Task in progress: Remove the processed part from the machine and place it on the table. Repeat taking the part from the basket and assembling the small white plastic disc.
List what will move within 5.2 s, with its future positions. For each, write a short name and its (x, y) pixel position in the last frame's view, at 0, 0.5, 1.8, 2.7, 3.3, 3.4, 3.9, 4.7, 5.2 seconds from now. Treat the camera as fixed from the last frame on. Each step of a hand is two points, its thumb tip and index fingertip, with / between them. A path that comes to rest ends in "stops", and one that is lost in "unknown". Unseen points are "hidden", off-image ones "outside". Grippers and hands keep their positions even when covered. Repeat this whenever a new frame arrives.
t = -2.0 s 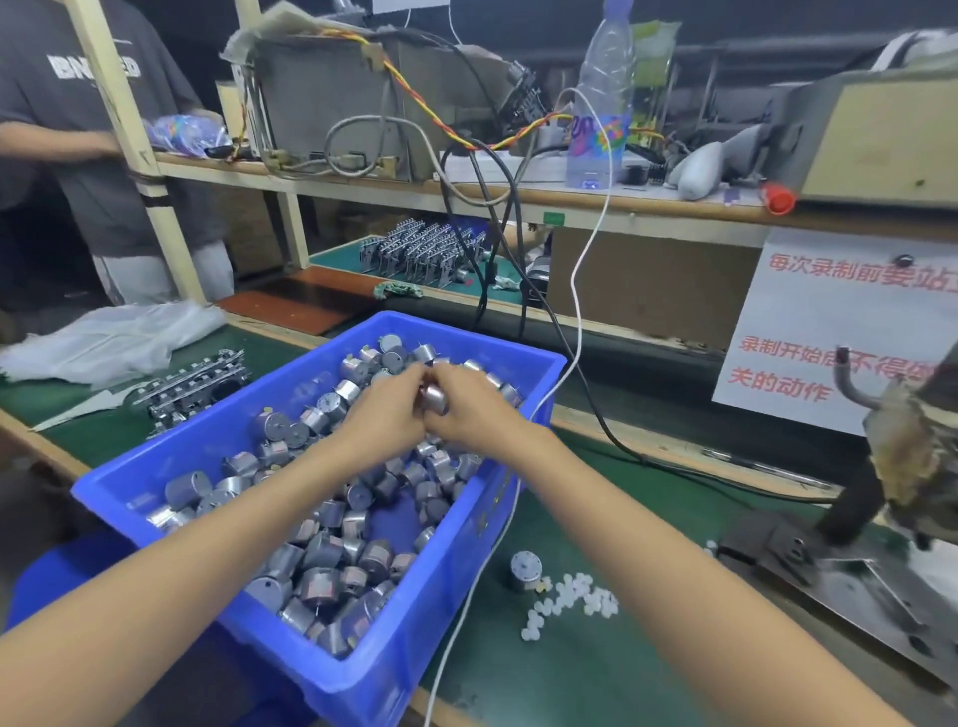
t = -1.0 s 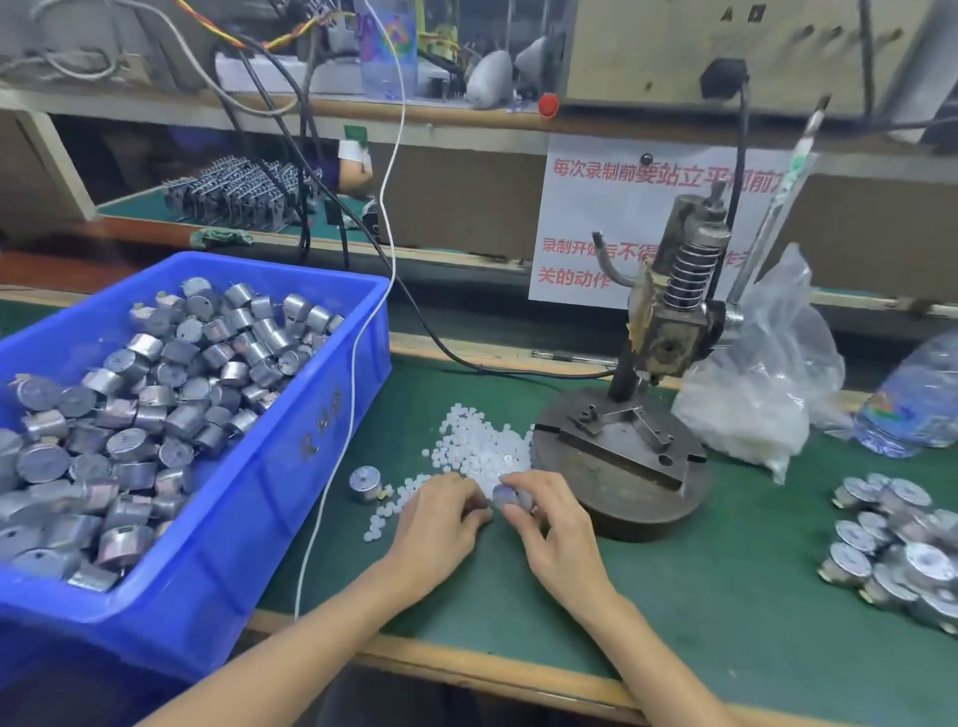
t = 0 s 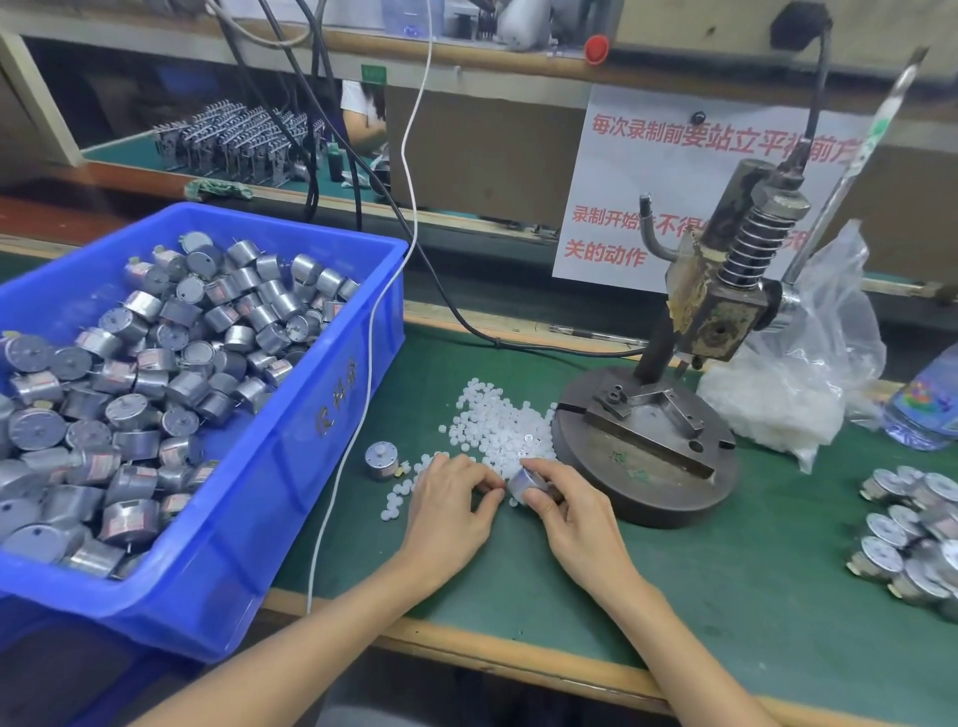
small silver cylindrical motor: (525, 484) (526, 485) (513, 480) (657, 405) (659, 403) (657, 403) (658, 402) (889, 473) hidden
metal press lever with green and white tape: (856, 168) (856, 168) (856, 168) (856, 168) (896, 185) (941, 199) outside (853, 176) (853, 176)
left hand: (500, 481)/(499, 484) (510, 487)/(515, 488) (502, 509)/(513, 457) (669, 415)/(656, 387) (679, 414)/(658, 385) (678, 414)/(655, 383) (679, 414)/(656, 382) (913, 485)/(892, 454) outside
right hand: (527, 486)/(521, 461) (531, 487)/(523, 461) (518, 501)/(502, 472) (697, 428)/(686, 410) (925, 112)/(898, 139) (955, 146)/(921, 192) (925, 209)/(940, 185) outside outside

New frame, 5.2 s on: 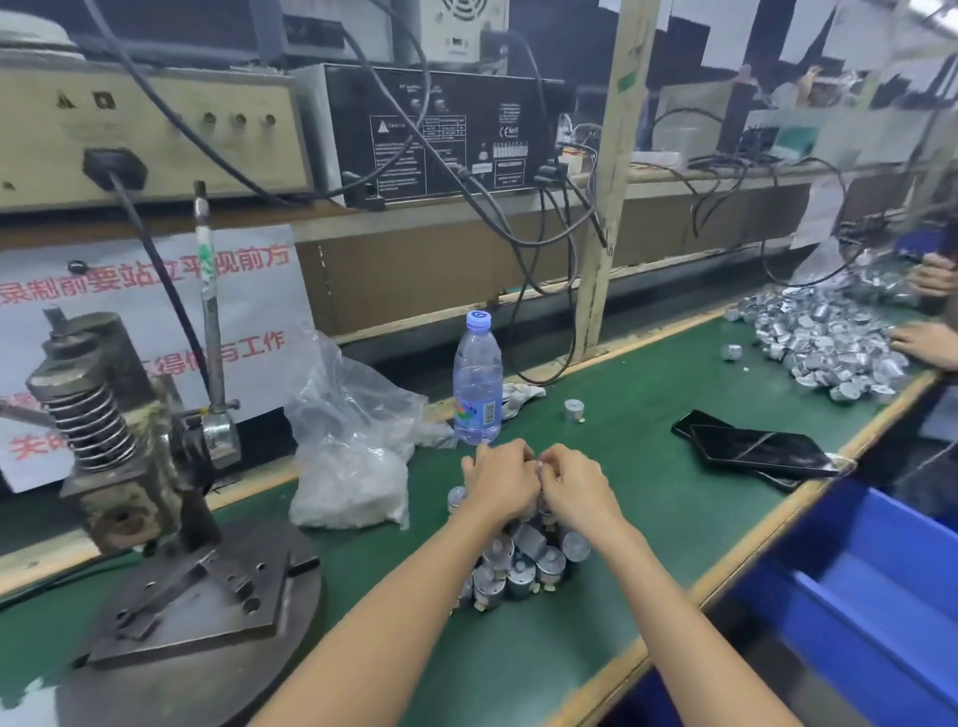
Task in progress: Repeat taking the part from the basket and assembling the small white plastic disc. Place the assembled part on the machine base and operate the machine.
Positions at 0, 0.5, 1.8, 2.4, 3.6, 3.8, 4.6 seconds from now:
right hand: (544, 463)/(540, 462) (542, 456)/(539, 467) outside outside outside outside outside

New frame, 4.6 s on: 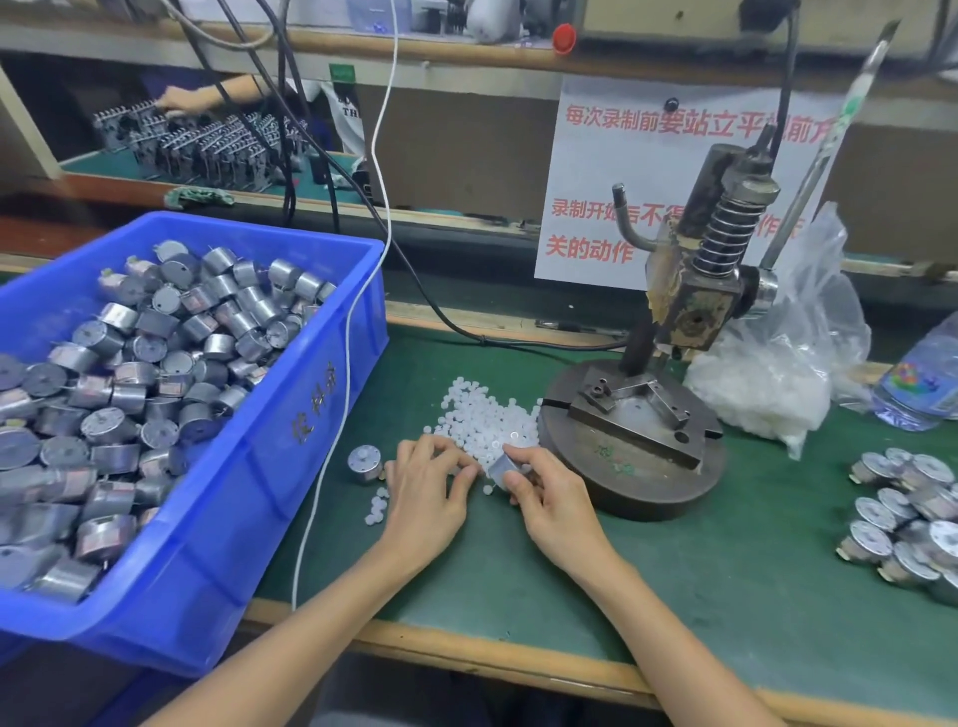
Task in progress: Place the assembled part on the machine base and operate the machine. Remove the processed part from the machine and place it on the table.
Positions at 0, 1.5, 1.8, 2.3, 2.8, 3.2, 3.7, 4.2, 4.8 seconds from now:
small silver cylindrical motor: (504, 471) (483, 476) (544, 449) (642, 395) (644, 395) (644, 396) (643, 408) (921, 471) outside
metal press lever with green and white tape: (828, 150) (828, 150) (828, 150) (828, 150) (825, 158) (917, 268) (827, 158) stops
left hand: (472, 458)/(473, 464) (454, 483)/(472, 460) (546, 482)/(540, 441) (647, 400)/(639, 374) (654, 394)/(644, 368) (653, 396)/(639, 371) (659, 414)/(639, 392) (943, 477)/(914, 452) outside
right hand: (509, 468)/(504, 450) (487, 486)/(479, 461) (557, 447)/(552, 428) (678, 448)/(679, 417) (880, 83)/(873, 75) (949, 227)/(927, 253) (810, 273)/(823, 229) outside outside

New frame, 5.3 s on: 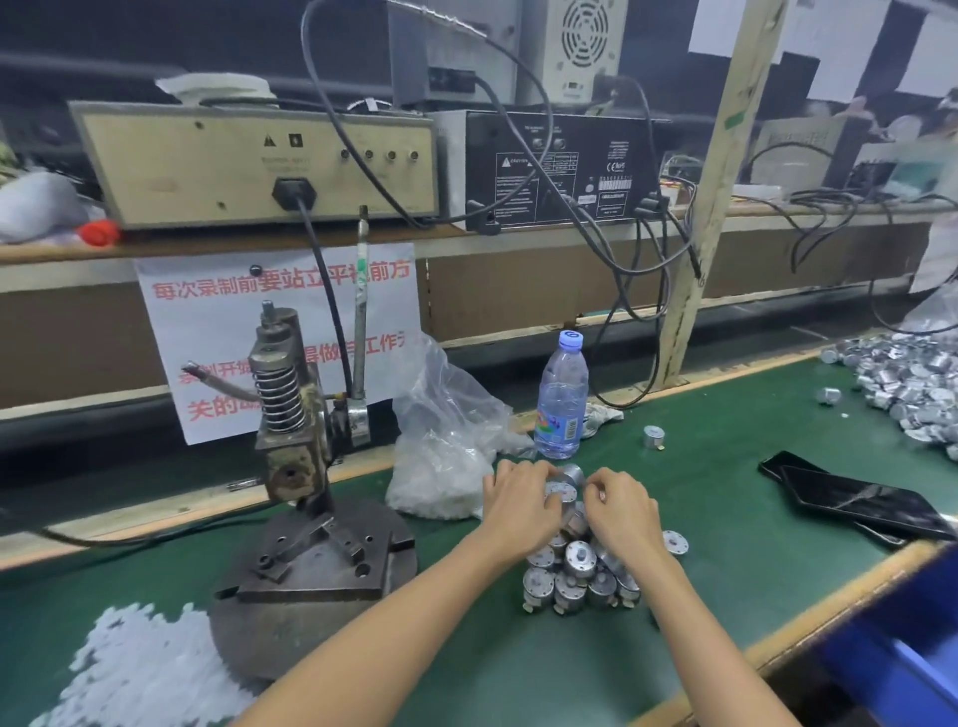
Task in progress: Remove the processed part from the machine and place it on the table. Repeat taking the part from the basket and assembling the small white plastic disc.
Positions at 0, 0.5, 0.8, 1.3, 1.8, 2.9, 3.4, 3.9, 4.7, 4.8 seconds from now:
small silver cylindrical motor: hidden hidden hidden hidden hidden (19, 663) (143, 726) (149, 726) outside outside
left hand: (554, 484)/(554, 461) (429, 490)/(449, 459) (141, 538)/(174, 483) outside outside outside outside outside outside outside
right hand: (597, 484)/(588, 488) (452, 483)/(440, 477) (160, 498)/(135, 489) outside outside (8, 632)/(6, 655) (152, 721)/(134, 709) (147, 722)/(137, 708) outside outside

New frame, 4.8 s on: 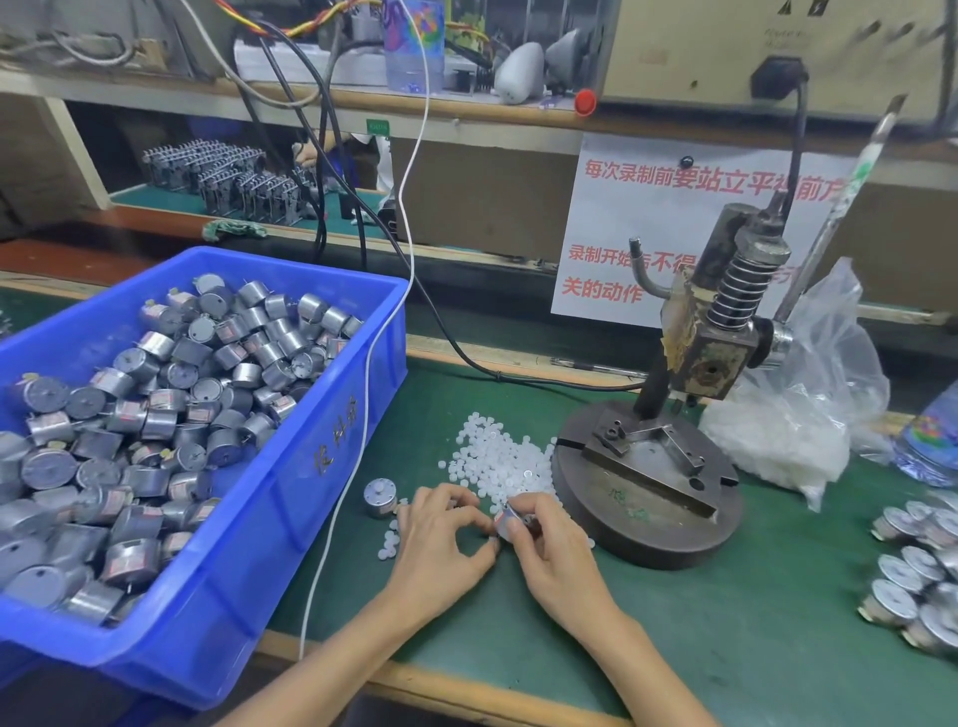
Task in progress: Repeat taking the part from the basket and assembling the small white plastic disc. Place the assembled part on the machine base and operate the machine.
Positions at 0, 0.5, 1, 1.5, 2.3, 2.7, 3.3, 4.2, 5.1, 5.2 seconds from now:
small silver cylindrical motor: (509, 525) (504, 524) (496, 526) (498, 526) (493, 526) (496, 514) (539, 495) (657, 440) (654, 440) (648, 443)
left hand: (502, 534)/(498, 528) (496, 537)/(492, 535) (496, 536)/(486, 534) (497, 535)/(495, 535) (482, 530)/(484, 528) (476, 514)/(496, 510) (511, 515)/(553, 469) (684, 453)/(661, 417) (676, 452)/(655, 422) (671, 456)/(650, 425)
right hand: (507, 519)/(503, 522) (504, 521)/(501, 515) (495, 524)/(493, 523) (503, 521)/(498, 522) (494, 520)/(493, 521) (492, 536)/(489, 525) (538, 480)/(539, 475) (894, 261)/(892, 231) (815, 348)/(822, 310) (789, 407)/(775, 385)

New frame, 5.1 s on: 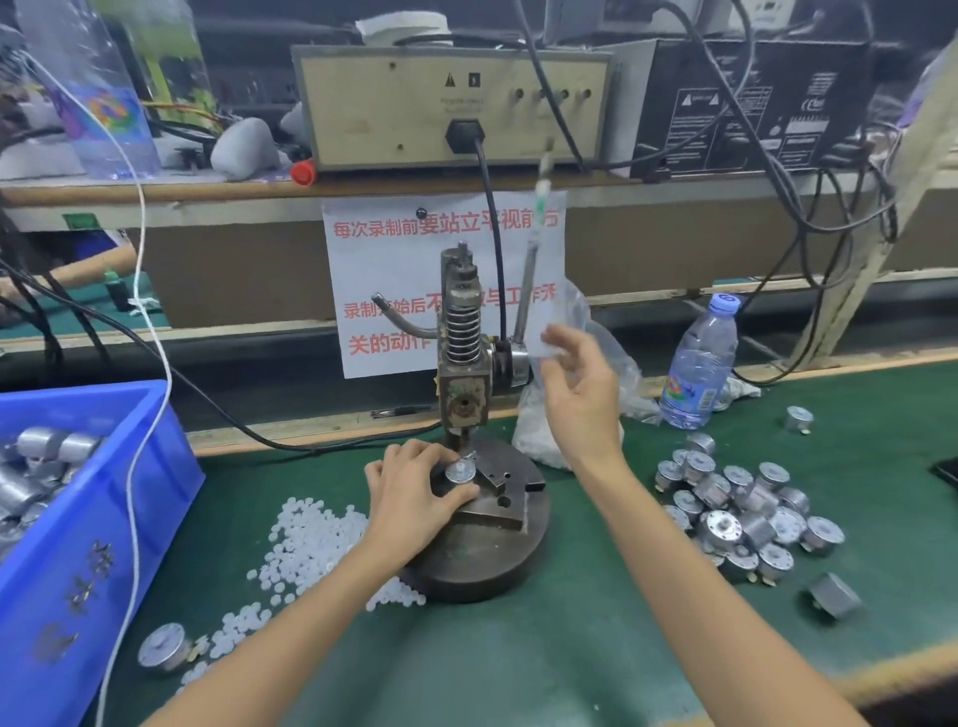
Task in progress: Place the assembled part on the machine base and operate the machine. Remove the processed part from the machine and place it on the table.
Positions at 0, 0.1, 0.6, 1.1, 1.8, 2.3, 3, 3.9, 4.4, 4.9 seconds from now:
small silver cylindrical motor: (460, 472) (452, 479) (675, 485) (746, 474) hidden hidden hidden hidden hidden hidden
small silver cylindrical motor: hidden hidden hidden hidden hidden hidden hidden outside (253, 462) (364, 551)
left hand: (479, 478)/(458, 454) (474, 484)/(452, 459) (692, 488)/(672, 461) (745, 460)/(736, 445) (607, 434)/(614, 412) (233, 455)/(237, 434) outside outside (264, 479)/(265, 442) (324, 586)/(332, 583)
right hand: (545, 359)/(539, 326) (551, 410)/(535, 394) (715, 444)/(693, 437) (789, 470)/(768, 466) (640, 434)/(623, 427) (292, 474)/(274, 474) outside outside (251, 468)/(260, 457) (350, 563)/(354, 536)

